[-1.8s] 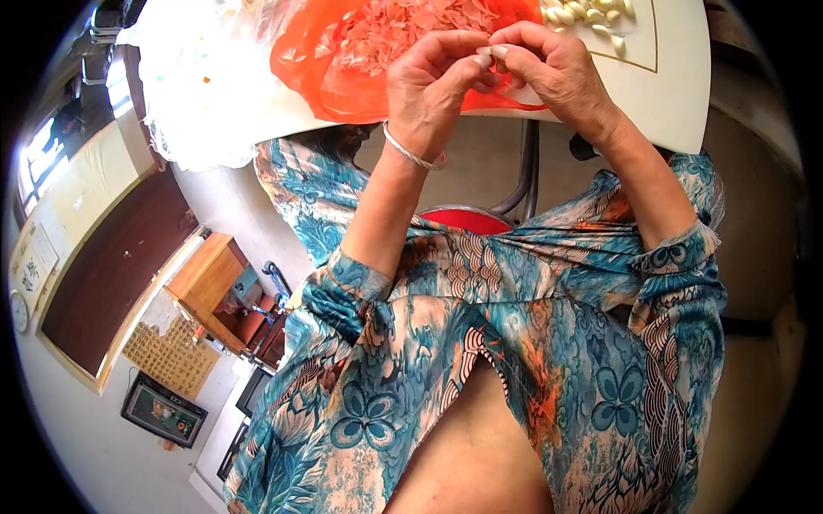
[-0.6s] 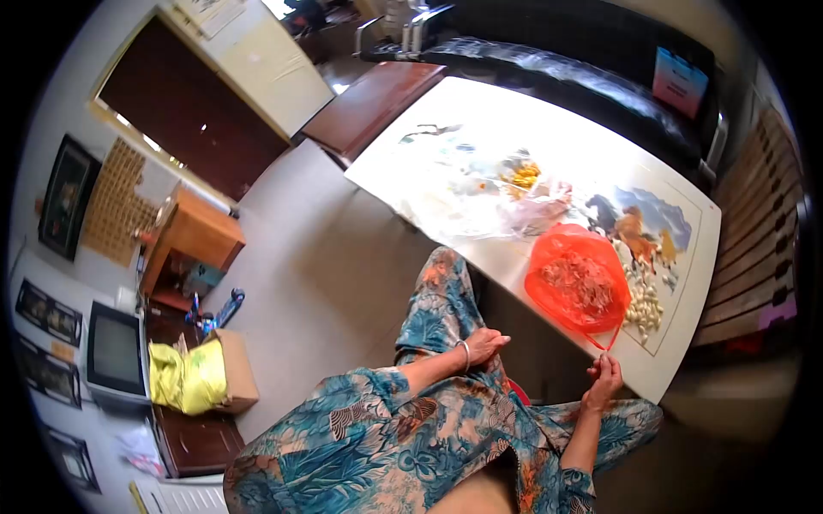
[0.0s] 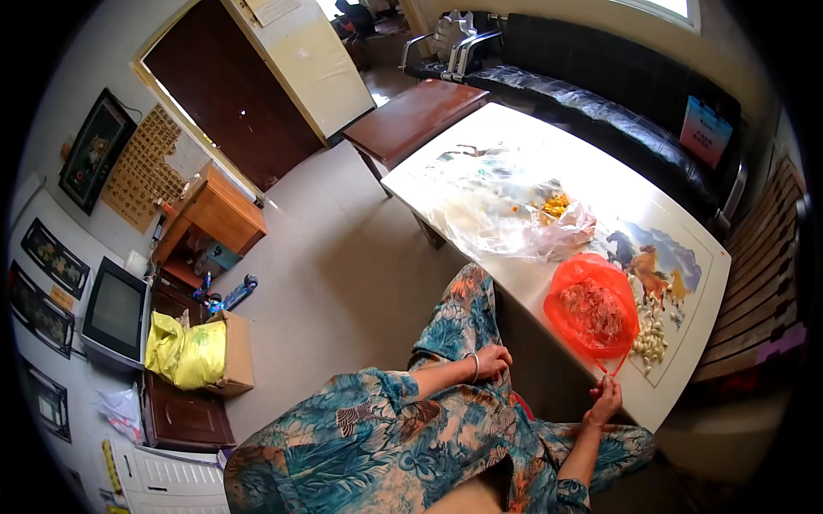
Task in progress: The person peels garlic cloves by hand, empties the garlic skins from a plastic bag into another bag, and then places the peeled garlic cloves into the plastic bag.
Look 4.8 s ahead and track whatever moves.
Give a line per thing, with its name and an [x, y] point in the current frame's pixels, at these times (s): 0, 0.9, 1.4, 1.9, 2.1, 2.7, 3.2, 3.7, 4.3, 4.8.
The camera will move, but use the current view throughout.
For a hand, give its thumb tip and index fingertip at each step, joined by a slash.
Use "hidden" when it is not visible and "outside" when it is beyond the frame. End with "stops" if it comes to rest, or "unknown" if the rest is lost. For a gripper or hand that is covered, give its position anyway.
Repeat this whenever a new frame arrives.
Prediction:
left hand: [504, 367]/[510, 364] [506, 370]/[511, 369] [508, 372]/[511, 371] [510, 372]/[510, 371] [508, 371]/[511, 370] [519, 367]/[505, 380] [515, 369]/[505, 378] [516, 365]/[514, 370] [694, 437]/[781, 364] [670, 482]/[729, 459]

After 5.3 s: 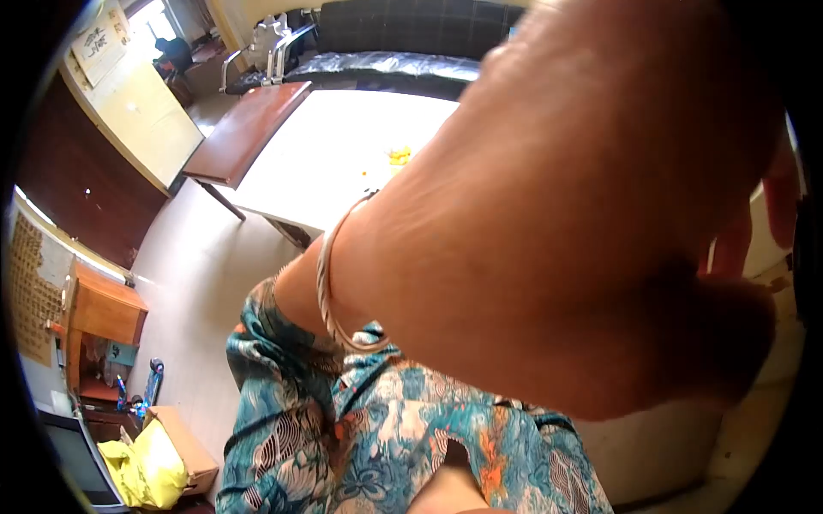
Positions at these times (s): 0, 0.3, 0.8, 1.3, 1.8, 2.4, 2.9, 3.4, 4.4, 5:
left hand: [689, 303]/[751, 234] [603, 109]/[656, 16] [490, 283]/[500, 269] [432, 320]/[434, 319] [445, 314]/[439, 320] [446, 311]/[440, 321] [495, 272]/[495, 271] [503, 269]/[503, 268] [463, 238]/[462, 235] [447, 285]/[449, 281]
right hand: [511, 292]/[508, 295] [498, 272]/[492, 272] [504, 297]/[502, 301] [501, 300]/[498, 303] [504, 296]/[500, 300] [511, 296]/[508, 298] [495, 298]/[492, 301] stops

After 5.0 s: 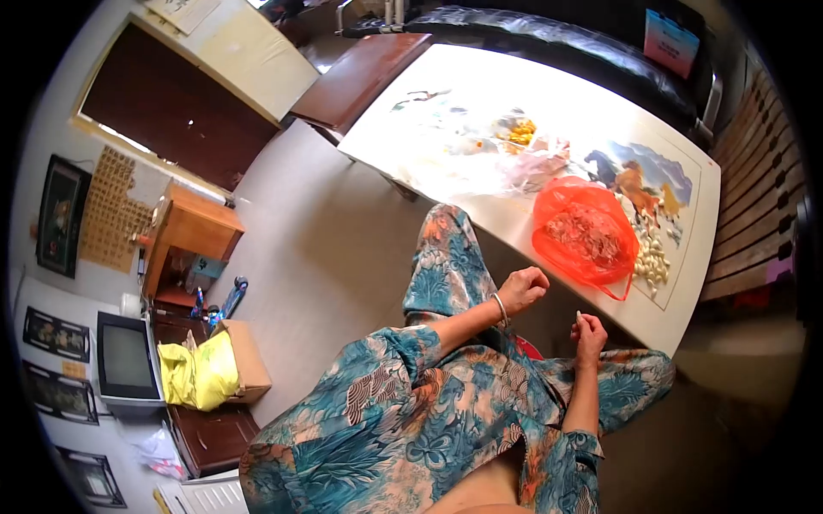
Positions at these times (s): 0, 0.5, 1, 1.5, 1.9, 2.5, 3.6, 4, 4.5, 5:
garlic clove: [579, 315] [585, 299] [604, 264] [600, 256] [603, 259] [605, 259] [601, 254] [610, 261] [613, 260] hidden
left hand: [541, 289]/[544, 285] [555, 288]/[558, 284] [604, 259]/[605, 258] [595, 248]/[599, 251] [599, 253]/[604, 253] [603, 255]/[603, 256] [597, 251]/[600, 255] [607, 254]/[606, 249] [603, 239]/[601, 246] [611, 244]/[615, 235]
right hand: [580, 314]/[578, 316] [589, 300]/[584, 302] [608, 267]/[603, 263] [609, 262]/[605, 261] [612, 261]/[610, 259] [610, 262]/[612, 259] [619, 266]/[625, 239] [614, 262]/[623, 239] [619, 260]/[627, 241] [665, 250]/[667, 243]

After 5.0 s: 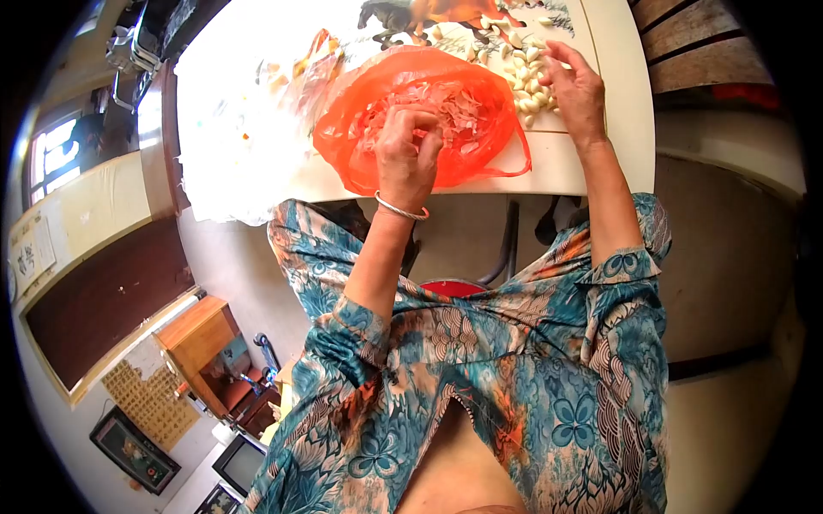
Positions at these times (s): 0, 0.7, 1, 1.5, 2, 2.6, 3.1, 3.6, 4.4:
left hand: [438, 127]/[435, 112] [423, 233]/[417, 213] [417, 241]/[419, 238] [433, 263]/[432, 254] [419, 261]/[417, 252] [388, 168]/[386, 171] [316, 171]/[321, 153] [386, 142]/[385, 126] [407, 157]/[409, 137]
right hand: [546, 59]/[545, 46] [458, 207]/[448, 158] [439, 227]/[421, 174] [449, 242]/[426, 190] [436, 253]/[415, 191] [442, 190]/[437, 169] [410, 122]/[401, 117] [438, 183]/[432, 177] [409, 150]/[406, 139]

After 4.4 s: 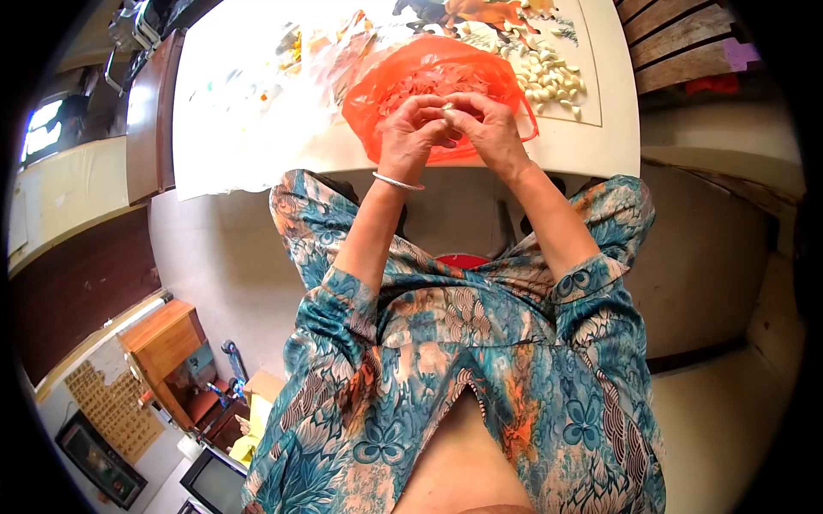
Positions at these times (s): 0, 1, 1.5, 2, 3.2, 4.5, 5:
left hand: [447, 118]/[449, 102] [445, 117]/[450, 104] [438, 106]/[447, 89] [449, 106]/[446, 103] [419, 113]/[421, 99] [413, 109]/[418, 99] [423, 109]/[427, 91]
right hand: [452, 111]/[448, 103] [458, 136]/[460, 132] [459, 139]/[460, 132] [462, 145]/[464, 137] [463, 111]/[462, 111] [464, 114]/[466, 109] [458, 118]/[458, 109]

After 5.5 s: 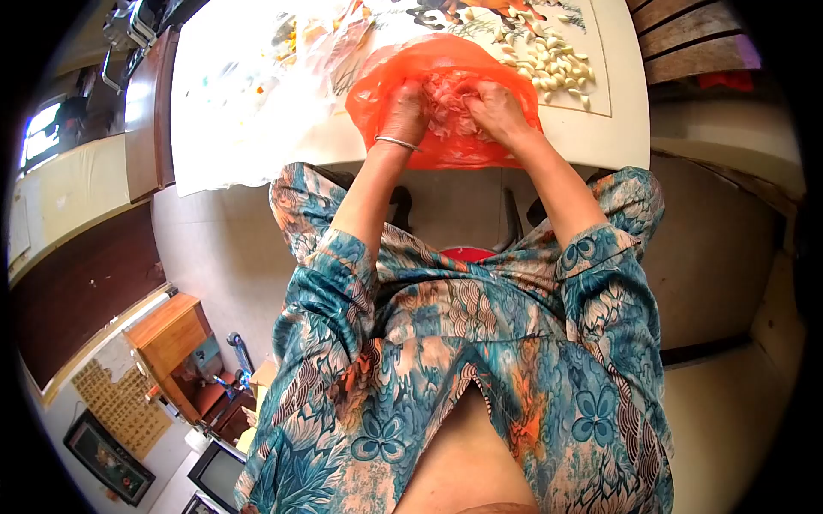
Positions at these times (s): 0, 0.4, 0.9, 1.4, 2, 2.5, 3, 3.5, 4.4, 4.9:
garlic clove: hidden hidden [456, 92] [450, 110] [447, 126] [440, 115] [438, 116] [446, 118] [440, 123] [440, 120]
left hand: [425, 81]/[434, 79] [423, 88]/[419, 86] [455, 110]/[452, 89] [441, 114]/[445, 104] [441, 131]/[441, 127] [435, 118]/[435, 111] [432, 118]/[432, 110] [439, 119]/[440, 113] [428, 121]/[437, 116] [432, 119]/[440, 110]
right hand: [466, 101]/[468, 94] [472, 104]/[473, 92] [455, 90]/[457, 102] [459, 110]/[452, 109] [451, 125]/[449, 123] [447, 116]/[444, 115] [446, 116]/[444, 118] [453, 114]/[453, 117] [450, 122]/[449, 121] [453, 116]/[452, 119]

